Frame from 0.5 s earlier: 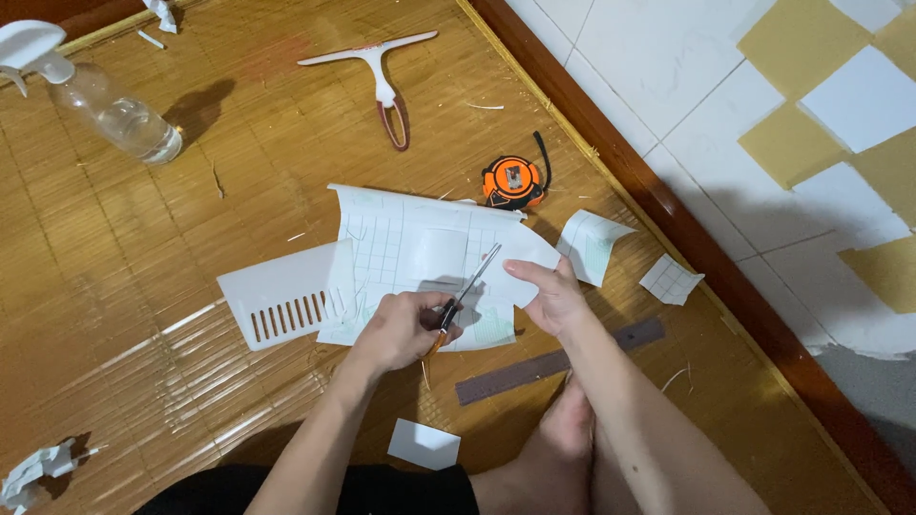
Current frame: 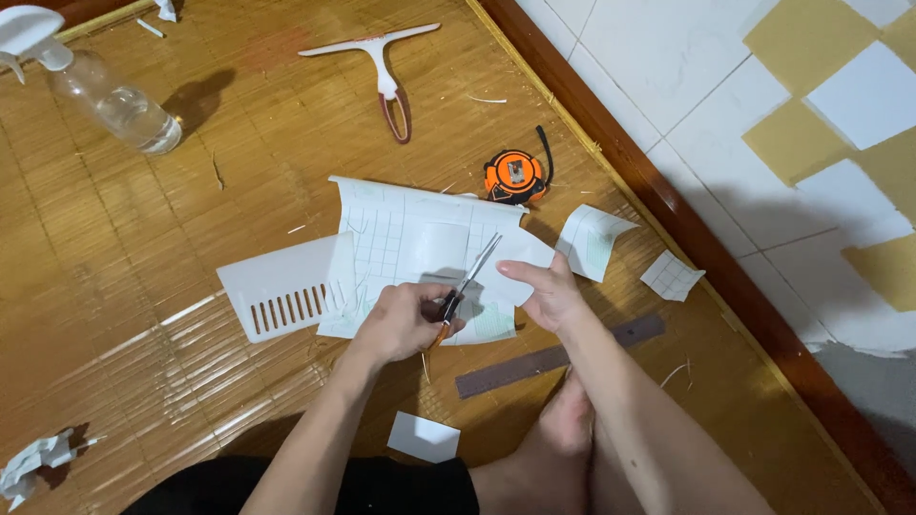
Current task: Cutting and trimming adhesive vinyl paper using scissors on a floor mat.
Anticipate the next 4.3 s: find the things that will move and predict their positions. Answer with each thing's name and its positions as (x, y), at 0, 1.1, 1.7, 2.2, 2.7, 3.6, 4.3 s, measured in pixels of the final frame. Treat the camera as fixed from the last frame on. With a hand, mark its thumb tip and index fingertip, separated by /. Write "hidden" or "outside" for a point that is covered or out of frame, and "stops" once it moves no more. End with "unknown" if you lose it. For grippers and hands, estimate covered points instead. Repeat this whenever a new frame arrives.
orange and black scissors: (457, 296) (459, 292) (418, 268) (385, 270) (380, 277) stops
small white vinyl piece: (512, 263) (507, 269) (507, 262) (511, 248) (470, 283) (466, 313) (460, 321)
left hand: (457, 330)/(460, 301) (464, 323)/(465, 293) (435, 305)/(426, 280) (383, 304)/(374, 304) (447, 290)/(444, 270) (461, 296)/(464, 280) (454, 299)/(462, 290)
right hand: (503, 270)/(507, 243) (493, 279)/(498, 251) (500, 270)/(506, 246) (500, 249)/(529, 232) (472, 283)/(491, 245) (481, 281)/(475, 254) (472, 291)/(470, 254)

